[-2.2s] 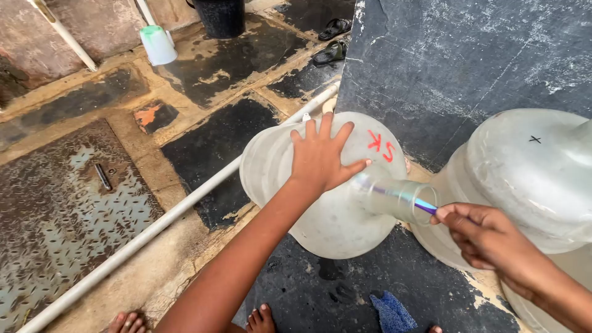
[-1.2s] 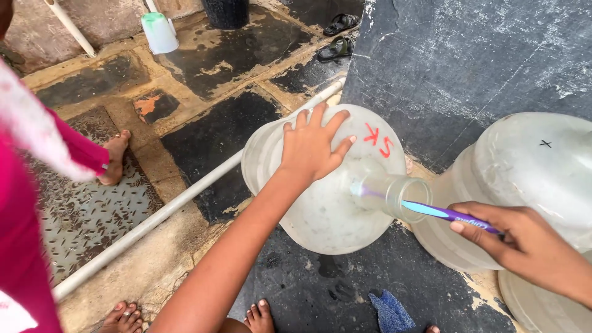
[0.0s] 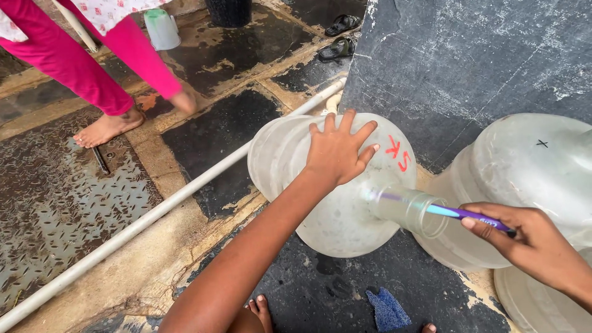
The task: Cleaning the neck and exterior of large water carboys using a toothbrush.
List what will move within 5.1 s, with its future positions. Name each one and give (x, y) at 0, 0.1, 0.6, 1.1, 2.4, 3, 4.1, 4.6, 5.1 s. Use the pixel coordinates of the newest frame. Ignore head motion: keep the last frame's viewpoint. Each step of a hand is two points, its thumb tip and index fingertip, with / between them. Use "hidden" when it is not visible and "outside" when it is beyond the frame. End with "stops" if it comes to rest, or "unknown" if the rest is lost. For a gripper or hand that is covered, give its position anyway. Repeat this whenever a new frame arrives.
purple and light blue toothbrush: (441, 211) (442, 208) (439, 210) (434, 223) (425, 224) (432, 214) (429, 218) (433, 211) (432, 219)
right hand: (468, 227)/(459, 215) (463, 224)/(460, 220) (465, 229)/(460, 224) (465, 245)/(454, 233) (446, 244)/(439, 228) (453, 236)/(452, 226) (456, 240)/(447, 230) (462, 234)/(453, 225) (455, 242)/(445, 228)

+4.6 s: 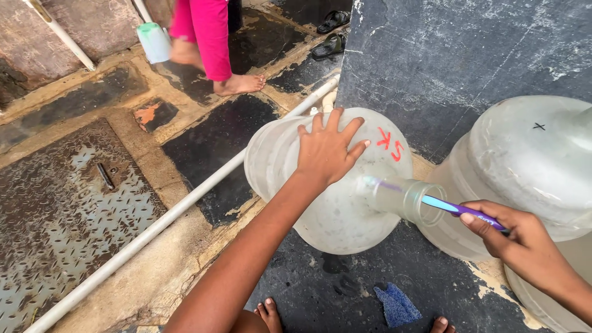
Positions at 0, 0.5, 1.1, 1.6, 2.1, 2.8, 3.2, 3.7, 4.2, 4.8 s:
translucent water carboy marked SK in red: (331, 180) (332, 182) (319, 180) (317, 188) (316, 191) (314, 191) (314, 190) (311, 196) (309, 196) (301, 204)
purple and light blue toothbrush: (437, 203) (436, 211) (425, 195) (426, 201) (422, 204) (417, 202) (417, 203) (418, 200) (413, 197) (412, 198)
left hand: (367, 144)/(359, 121) (367, 145)/(361, 122) (355, 154)/(321, 122) (348, 151)/(333, 111) (347, 151)/(332, 117) (345, 149)/(331, 116) (346, 147)/(329, 116) (349, 154)/(320, 118) (342, 151)/(332, 125) (353, 168)/(334, 129)
right hand: (467, 224)/(458, 216) (461, 233)/(450, 220) (450, 210)/(440, 207) (449, 210)/(439, 216) (444, 216)/(437, 222) (443, 221)/(442, 209) (440, 210)/(444, 222) (442, 207)/(446, 228) (446, 198)/(442, 228) (444, 201)/(439, 224)

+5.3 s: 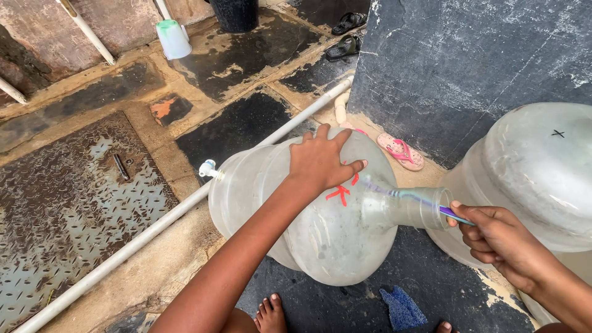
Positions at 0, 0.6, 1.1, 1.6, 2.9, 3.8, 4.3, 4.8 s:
purple and light blue toothbrush: (421, 199) (408, 221) (411, 203) (400, 241) (424, 215) (463, 221) (487, 228) (492, 227)
left hand: (363, 167)/(348, 132) (357, 170)/(343, 133) (353, 171)/(344, 128) (355, 170)/(356, 137) (354, 158)/(352, 127) (352, 156)/(349, 126) (357, 161)/(354, 130) (356, 161)/(352, 129)
right hand: (456, 201)/(454, 230) (437, 240)/(430, 237) (428, 216)/(427, 222) (431, 261)/(413, 237) (465, 234)/(457, 218) (499, 235)/(492, 231) (547, 248)/(533, 250) (546, 254)/(537, 248)

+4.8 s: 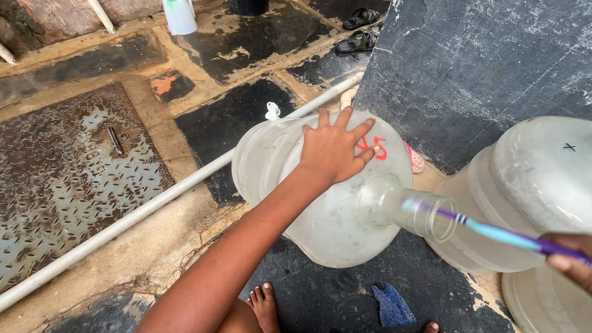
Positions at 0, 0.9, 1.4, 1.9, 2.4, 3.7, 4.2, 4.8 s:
translucent water carboy marked SK in red: (327, 188) (321, 195) (321, 197) (321, 201) stops
purple and light blue toothbrush: (492, 232) (486, 227) (480, 218) (488, 250) (486, 247) (477, 245) (464, 253) (458, 250)
left hand: (373, 153)/(372, 120) (367, 144)/(339, 111) (367, 145)/(354, 120) (373, 150)/(360, 129) stops
right hand: (543, 263)/(534, 256) (536, 247)/(526, 244) (534, 231)/(516, 250) (537, 285)/(521, 267) (524, 265)/(520, 261) (513, 265)/(501, 253) (498, 276)/(485, 263) (500, 273)/(482, 250)

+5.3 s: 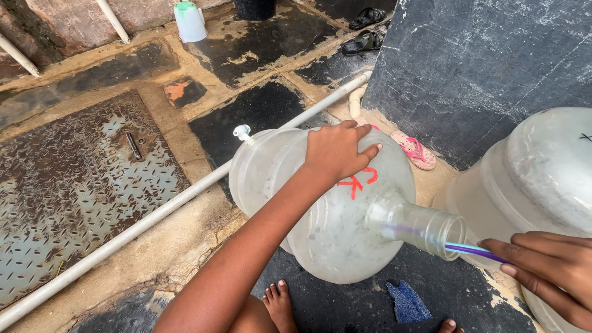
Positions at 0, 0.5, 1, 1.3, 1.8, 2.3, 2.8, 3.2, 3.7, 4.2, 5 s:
translucent water carboy marked SK in red: (327, 201) (327, 200) (325, 199) (326, 198) (325, 198) (323, 196) (318, 200) (317, 207) (315, 206) (314, 203) (315, 208)
purple and light blue toothbrush: (455, 246) (461, 234) (464, 222) (460, 220) (443, 232) (429, 209) (435, 201) (432, 217) (432, 207) (429, 201) (431, 232)
left hand: (377, 149)/(368, 130) (378, 148)/(368, 131) (375, 145)/(364, 129) (373, 142)/(362, 125) (374, 143)/(362, 129) (367, 138)/(354, 120) (369, 156)/(346, 127) (376, 163)/(360, 128) (372, 161)/(362, 133) (368, 158)/(359, 129) (372, 164)/(366, 138)
right hand: (508, 269)/(485, 242) (523, 264)/(484, 231) (507, 223)/(495, 239) (510, 231)/(488, 243) (501, 256)/(476, 228) (480, 218)/(466, 234) (484, 212)/(475, 230) (483, 222)/(475, 231) (482, 221)/(468, 228) (488, 219)/(478, 235) (473, 236)/(455, 232)

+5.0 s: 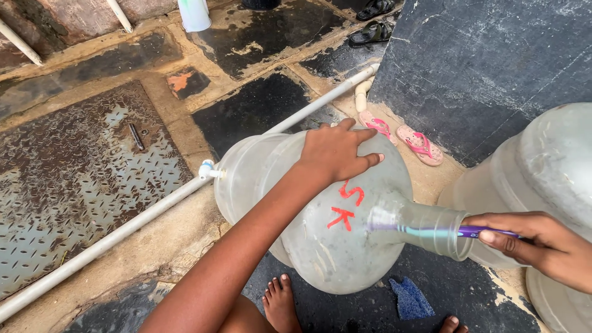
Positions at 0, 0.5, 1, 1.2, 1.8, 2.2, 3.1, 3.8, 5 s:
translucent water carboy marked SK in red: (320, 205) (320, 199) (321, 206) (320, 206) (324, 206) (328, 208) (342, 196) (353, 189) (354, 191)
purple and light blue toothbrush: (439, 231) (435, 203) (439, 240) (435, 233) (439, 239) (430, 250) (421, 241) (440, 243) (442, 247)
left hand: (380, 161)/(374, 134) (374, 148)/(365, 120) (372, 158)/(368, 132) (371, 157)/(367, 133) (376, 159)/(373, 134) (384, 158)/(369, 142) (370, 151)/(370, 138) (400, 159)/(404, 128) (402, 159)/(405, 130)
right hand: (484, 236)/(465, 231) (499, 221)/(489, 243) (482, 255)/(458, 240) (477, 240)/(464, 241) (478, 251)/(464, 242) (470, 270)/(443, 246) (462, 265)/(439, 241) (481, 272)/(456, 242) (487, 279)/(467, 251)

